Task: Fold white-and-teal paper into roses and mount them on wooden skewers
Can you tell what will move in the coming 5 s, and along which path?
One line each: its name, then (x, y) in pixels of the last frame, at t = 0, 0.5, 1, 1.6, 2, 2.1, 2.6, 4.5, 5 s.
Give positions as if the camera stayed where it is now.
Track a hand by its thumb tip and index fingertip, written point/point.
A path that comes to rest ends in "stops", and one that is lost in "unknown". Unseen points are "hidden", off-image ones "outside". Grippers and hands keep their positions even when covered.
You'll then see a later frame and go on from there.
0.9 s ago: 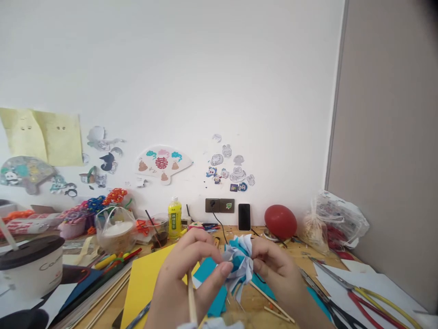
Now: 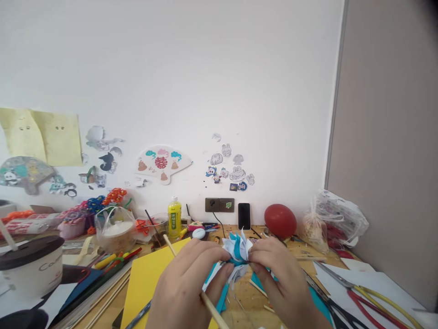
white-and-teal paper rose: (237, 250) (236, 247) (235, 250) (247, 243) (240, 249) (236, 253) (238, 252) (255, 236) (246, 244)
white paper rose on a wooden skewer: (211, 309) (226, 315) (213, 314) (178, 260) (200, 319) (221, 312) (208, 317) (190, 267) (204, 286)
left hand: (223, 263)/(229, 262) (222, 270)/(230, 266) (215, 262)/(227, 265) (226, 281)/(241, 259) (213, 265)/(220, 256) (214, 263)/(220, 259) (218, 266)/(233, 265) (240, 279)/(248, 252) unknown
right hand: (256, 262)/(248, 264) (256, 262)/(245, 260) (254, 266)/(244, 264) (267, 260)/(258, 258) (264, 263)/(252, 262) (259, 266)/(248, 265) (260, 266)/(249, 270) (266, 253)/(262, 259) (256, 245)/(248, 230)

